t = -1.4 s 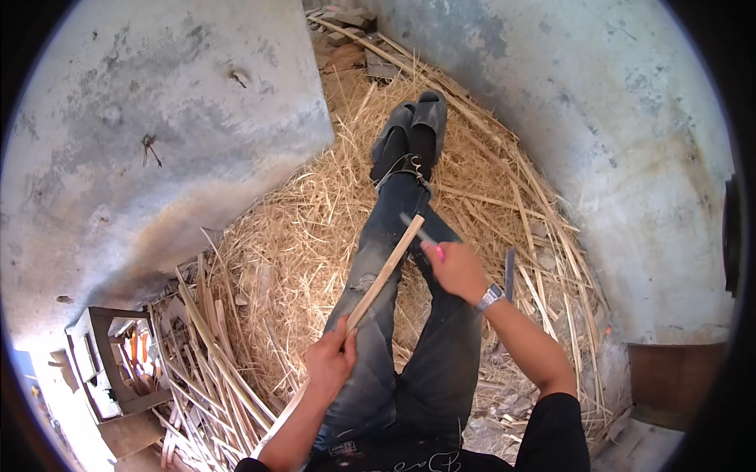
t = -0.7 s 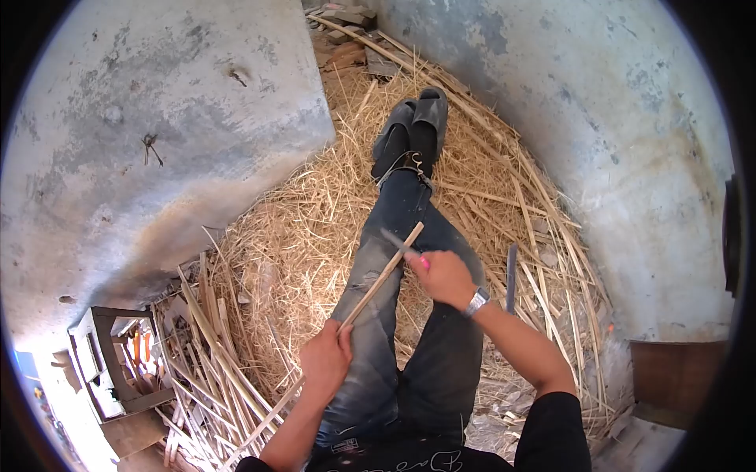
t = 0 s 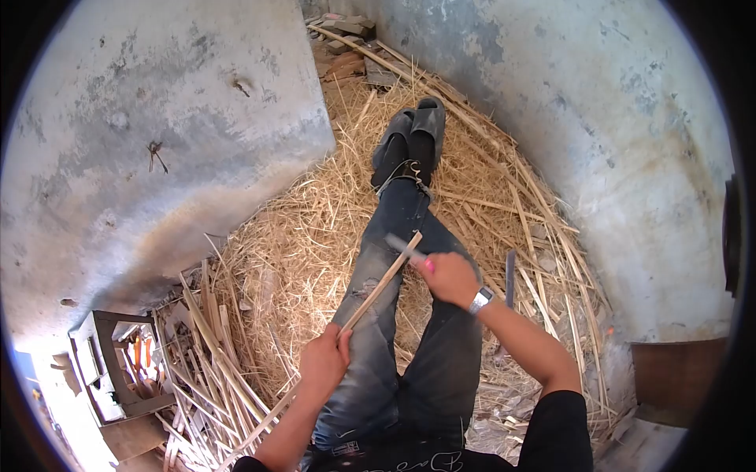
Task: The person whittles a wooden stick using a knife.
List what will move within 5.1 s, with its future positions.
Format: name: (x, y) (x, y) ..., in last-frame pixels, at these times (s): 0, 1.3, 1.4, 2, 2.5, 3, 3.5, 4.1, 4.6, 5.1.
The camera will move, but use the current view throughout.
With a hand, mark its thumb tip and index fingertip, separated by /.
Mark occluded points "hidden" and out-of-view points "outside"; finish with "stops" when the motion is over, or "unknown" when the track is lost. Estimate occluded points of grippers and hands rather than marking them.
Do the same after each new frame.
pink-handled knife: (419, 258) (409, 281) (410, 271) (422, 252) (435, 245) (435, 238) (409, 283) (430, 242) (408, 286) (412, 288)
right hand: (416, 260)/(431, 272) (402, 283)/(422, 293) (405, 273)/(423, 283) (416, 253)/(430, 271) (431, 251)/(443, 272) (427, 237)/(439, 258) (402, 285)/(421, 295) (427, 244)/(439, 263) (401, 288)/(420, 303) (406, 283)/(423, 300)

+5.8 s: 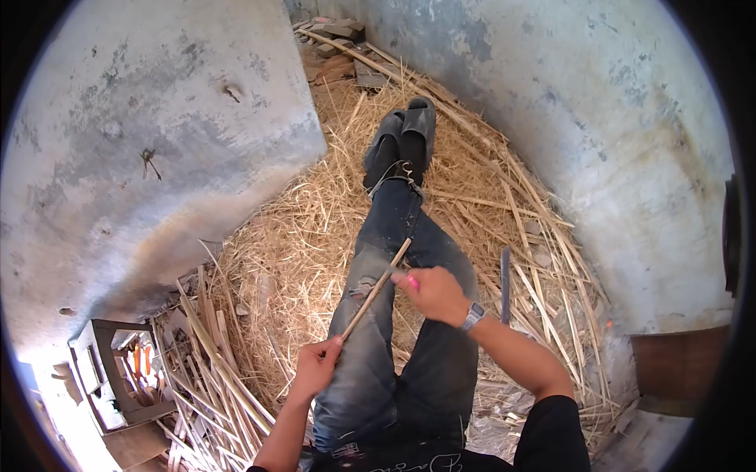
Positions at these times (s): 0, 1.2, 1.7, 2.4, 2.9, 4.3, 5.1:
pink-handled knife: (405, 276) (408, 268) (423, 240) (405, 259) (409, 252) (412, 240) (388, 279)
left hand: (340, 341)/(343, 349) (330, 339)/(345, 343) (331, 336)/(346, 340) (343, 346)/(339, 338) (346, 347)/(341, 338) (348, 345)/(341, 338) (352, 340)/(346, 333)
right hand: (397, 276)/(417, 291) (400, 269)/(417, 284) (416, 241)/(429, 260) (406, 263)/(421, 278) (414, 249)/(420, 263) (417, 236)/(419, 251) (393, 281)/(395, 292)

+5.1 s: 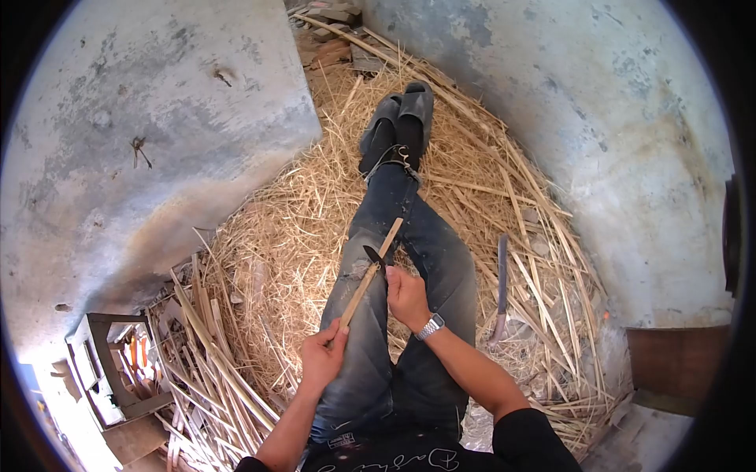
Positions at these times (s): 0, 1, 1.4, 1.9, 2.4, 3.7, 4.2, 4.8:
pink-handled knife: (384, 267) (377, 263) (402, 226) (381, 269) (396, 239) (390, 265) (378, 289) (392, 264)
left hand: (346, 330)/(340, 322) (345, 330)/(339, 324) (339, 328)/(338, 325) (335, 328)/(344, 332) (334, 325)/(346, 329) (345, 335)/(338, 321) (346, 333)/(341, 325) (336, 321)/(337, 346)
right hand: (388, 268)/(390, 280) (380, 259)/(389, 273) (408, 224)/(415, 243) (385, 266)/(391, 280) (399, 237)/(402, 254) (372, 276)/(384, 276) (386, 284)/(380, 281) (394, 258)/(401, 274)

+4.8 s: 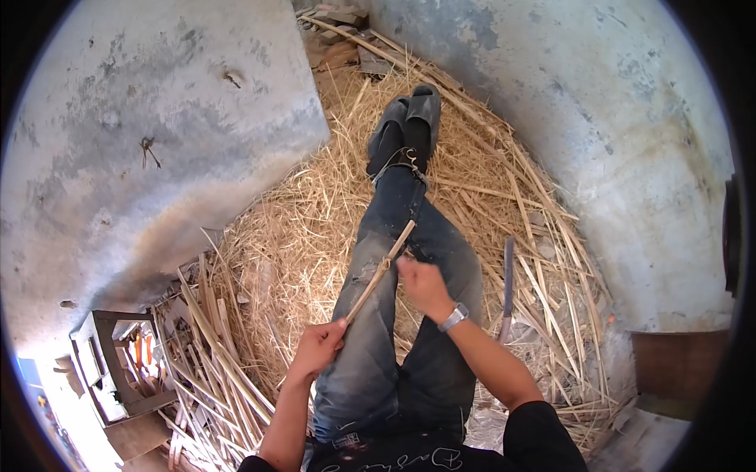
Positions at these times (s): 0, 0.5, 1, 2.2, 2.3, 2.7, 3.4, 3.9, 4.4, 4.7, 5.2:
pink-handled knife: (399, 265) (396, 280) (396, 292) (395, 270) (393, 265) (389, 271) (391, 262) (425, 250) (399, 248) (408, 244) (443, 243)
left hand: (343, 321)/(343, 346) (342, 325)/(344, 348) (351, 331)/(348, 327) (355, 321)/(351, 315) (349, 320)/(350, 324) (347, 320)/(352, 330) (353, 319)/(354, 313) (351, 323)/(351, 319) (351, 321)/(349, 317) (350, 320)/(357, 324) (343, 316)/(354, 322)
right hand: (401, 260)/(408, 276) (396, 272)/(401, 302) (391, 293)/(401, 302) (388, 266)/(403, 285) (388, 265)/(399, 285) (390, 274)/(406, 289) (388, 265)/(414, 276) (403, 248)/(412, 259) (382, 252)/(391, 264) (386, 255)/(397, 269) (421, 246)/(424, 257)

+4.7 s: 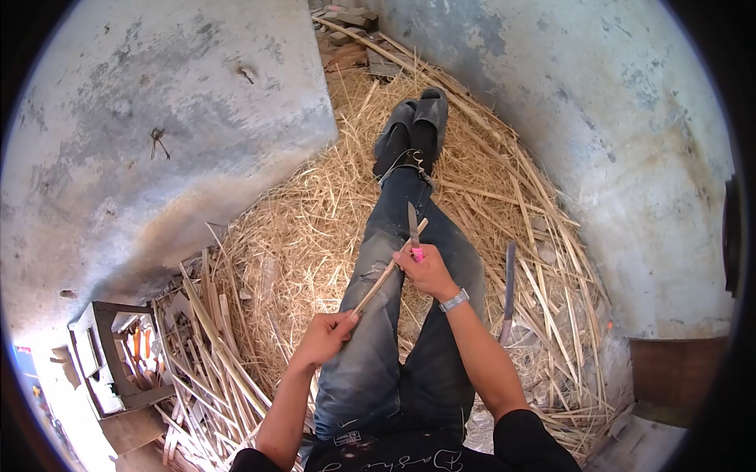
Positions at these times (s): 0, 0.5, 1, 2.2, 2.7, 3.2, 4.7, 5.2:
pink-handled knife: (416, 243) (450, 243) (417, 239) (404, 270) (403, 269) (437, 231) (411, 244) (410, 258)
left hand: (356, 317)/(362, 321) (350, 312)/(360, 319) (348, 318)/(343, 311) (363, 319)/(354, 308) (362, 321)/(354, 309) (356, 330)/(350, 323) (349, 327)/(350, 346) (349, 323)/(347, 344)
right hand: (394, 253)/(404, 267) (428, 246)/(431, 256) (421, 239)/(424, 252) (398, 273)/(409, 282) (397, 272)/(413, 284) (436, 233)/(444, 249) (407, 247)/(420, 259) (403, 261)/(421, 268)

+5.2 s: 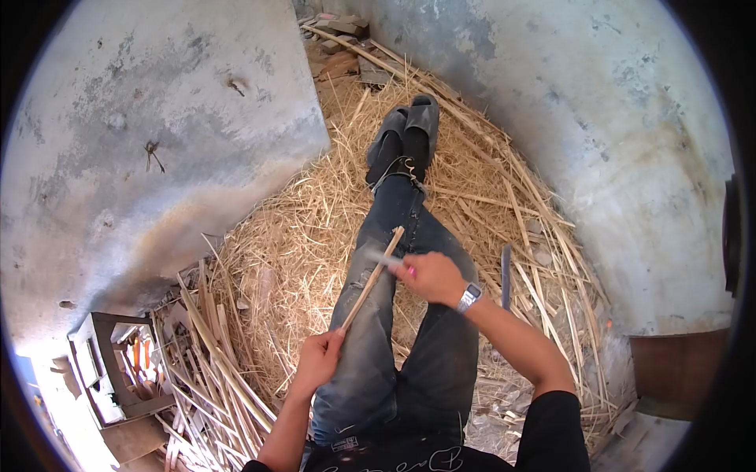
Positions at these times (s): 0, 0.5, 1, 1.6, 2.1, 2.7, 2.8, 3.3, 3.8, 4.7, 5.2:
pink-handled knife: (402, 265) (398, 279) (429, 228) (417, 243) (402, 274) (446, 221) (434, 235) (395, 264) (394, 251) (381, 278) (398, 261)
left hand: (342, 331)/(341, 352) (340, 333)/(339, 353) (337, 334)/(338, 355) (346, 338)/(339, 330) (348, 340)/(339, 329) (341, 340)/(336, 333) stops
right hand: (395, 269)/(413, 275) (390, 280)/(406, 289) (417, 233)/(429, 248) (408, 243)/(421, 257) (396, 270)/(412, 282) (437, 222)/(444, 242) (418, 238)/(437, 252) (379, 267)/(400, 276) (398, 247)/(407, 256) (385, 274)/(395, 286) (396, 264)/(402, 282)

